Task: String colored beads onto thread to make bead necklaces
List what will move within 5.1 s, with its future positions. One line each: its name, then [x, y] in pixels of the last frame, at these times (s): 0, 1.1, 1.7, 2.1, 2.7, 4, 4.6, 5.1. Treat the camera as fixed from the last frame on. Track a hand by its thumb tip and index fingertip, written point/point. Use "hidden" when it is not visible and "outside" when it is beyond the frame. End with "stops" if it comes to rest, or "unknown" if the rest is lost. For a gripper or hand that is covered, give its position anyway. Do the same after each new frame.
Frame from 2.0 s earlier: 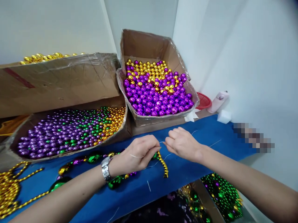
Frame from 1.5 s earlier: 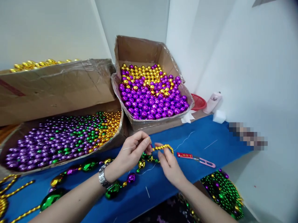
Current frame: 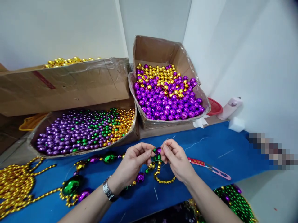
green, purple and gold bead necklace: [119, 173] [119, 172] [122, 172] [123, 173] [127, 172] [123, 175] stops
left hand: [153, 150]/[154, 149] [156, 161]/[160, 154] [138, 150]/[136, 159] [157, 146]/[161, 146] [155, 144]/[157, 149] [157, 148]/[158, 151] [156, 147]/[155, 153] [148, 150]/[145, 159]
right hand: [164, 146]/[162, 150] [160, 151]/[161, 159] [174, 156]/[179, 164] [171, 147]/[166, 147] [160, 149]/[157, 149] [165, 154]/[166, 156] [181, 149]/[178, 153] [186, 148]/[188, 157]

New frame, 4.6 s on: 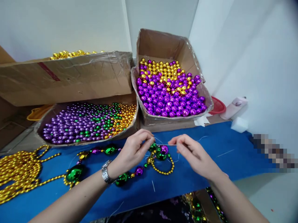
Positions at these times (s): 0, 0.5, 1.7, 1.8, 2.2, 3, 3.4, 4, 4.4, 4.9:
green, purple and gold bead necklace: [120, 166] [120, 167] [128, 158] [129, 158] [125, 159] [123, 163] [122, 163] [126, 160] [124, 164] [124, 165]
pink thread snips: [217, 168] [217, 168] [217, 168] [217, 168] [215, 163] [178, 152] [178, 150] [194, 173] stops
red lighter: [197, 157] [197, 157] [197, 157] [197, 157] [197, 157] [197, 157] [197, 157] [193, 155] [187, 149] [183, 146]
long white thread: hidden hidden [189, 134] [191, 137] [181, 134] [178, 134] [179, 135] [186, 140] [186, 138] [192, 134]
left hand: [155, 141]/[154, 147] [146, 144]/[143, 152] [181, 150]/[185, 148] [181, 150]/[184, 148] [177, 150]/[180, 140] [175, 152]/[178, 138] [175, 152]/[178, 138] [176, 149]/[178, 135] [178, 153]/[180, 133] [177, 155]/[178, 133]
right hand: [179, 144]/[176, 148] [185, 144]/[186, 152] [204, 121]/[196, 127] [207, 131]/[199, 133] [216, 165]/[213, 164] [180, 151]/[175, 149] [184, 151]/[179, 149] [196, 157]/[193, 153] [184, 150]/[184, 153] [177, 146]/[181, 150]

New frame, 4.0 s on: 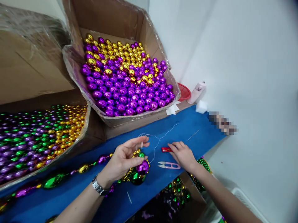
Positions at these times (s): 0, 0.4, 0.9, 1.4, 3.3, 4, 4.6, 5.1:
green, purple and gold bead necklace: [95, 177] [93, 181] [94, 182] [92, 180] outside hidden hidden hidden
red lighter: [168, 149] [159, 151] [155, 149] [167, 147] outside [151, 169] [144, 169] [144, 169]
long white thread: [156, 144] [156, 141] [162, 135] [157, 147] [174, 170] [125, 190] [82, 216] [85, 210]
left hand: [146, 160]/[146, 140] [148, 164]/[148, 137] [147, 167]/[146, 137] [149, 162]/[146, 127] [148, 161]/[147, 153] [85, 215]/[86, 188] outside/[29, 218] outside
right hand: [170, 151]/[168, 147] [156, 154]/[157, 156] [148, 151]/[154, 154] [163, 152]/[162, 151] outside [147, 173]/[146, 166] [108, 157]/[110, 159] [102, 178]/[105, 176]

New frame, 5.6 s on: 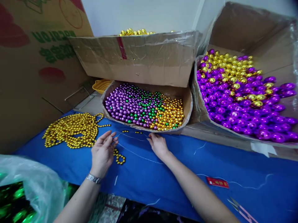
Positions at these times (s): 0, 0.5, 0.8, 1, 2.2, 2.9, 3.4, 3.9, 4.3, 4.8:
short gold bead strand: [118, 155] [118, 155] [118, 155] [118, 161] [134, 169] [154, 165] [150, 163] [152, 163] [148, 163] [138, 164]
long white thread: [151, 160] [150, 159] [149, 159] [151, 160] [190, 174] [194, 169] [194, 169] [190, 168] [189, 169] [193, 179]
left hand: [113, 136]/[111, 132] [113, 136]/[112, 132] [116, 139]/[116, 134] [122, 141]/[123, 136] [187, 154]/[185, 156] [199, 160]/[196, 163] [197, 167]/[192, 171] [193, 161]/[194, 165] [189, 157]/[188, 163] [169, 154]/[170, 158]
right hand: [148, 140]/[149, 136] [149, 142]/[151, 138] [149, 144]/[150, 139] [150, 145]/[151, 141] [202, 164]/[193, 161] [198, 170]/[192, 157] [196, 158]/[191, 154] [194, 163]/[188, 158] [197, 157]/[191, 158] [243, 159]/[237, 159]

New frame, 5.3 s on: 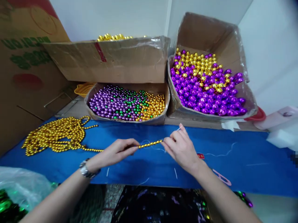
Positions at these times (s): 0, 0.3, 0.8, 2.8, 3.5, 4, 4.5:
pink thread snips: [221, 177] [221, 177] [221, 177] [221, 177] [194, 167] [176, 142] [197, 137]
short gold bead strand: [144, 146] [143, 165] [143, 173] [219, 135] stops
long white thread: [158, 147] [165, 149] [168, 150] [157, 134] [153, 134] [149, 135] [149, 137]
left hand: [137, 149]/[140, 151] [111, 162]/[114, 164] [111, 172]/[112, 173] [126, 130]/[124, 130] unknown
right hand: [165, 143]/[166, 145] [181, 166]/[179, 166] [180, 169]/[181, 173] [219, 165]/[219, 158] [189, 170]/[191, 163] [174, 145]/[173, 139] [191, 139]/[191, 134]

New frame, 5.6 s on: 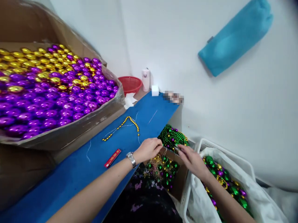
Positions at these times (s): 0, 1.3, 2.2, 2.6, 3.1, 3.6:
pink thread snips: [179, 149] [135, 141] stops
long white thread: [164, 152] [103, 151] stops
long thin needle: [153, 116] [148, 120] [107, 158] stops
left hand: [161, 147]/[161, 150] [92, 159]/[97, 159] [93, 163]/[97, 161] [93, 163]/[97, 161] [91, 161]/[97, 158] [90, 159]/[96, 157]
right hand: [180, 153]/[178, 146] [143, 126]/[143, 124] [109, 162]/[103, 166] [109, 162]/[105, 166] [108, 163]/[104, 166] [106, 162]/[101, 166]

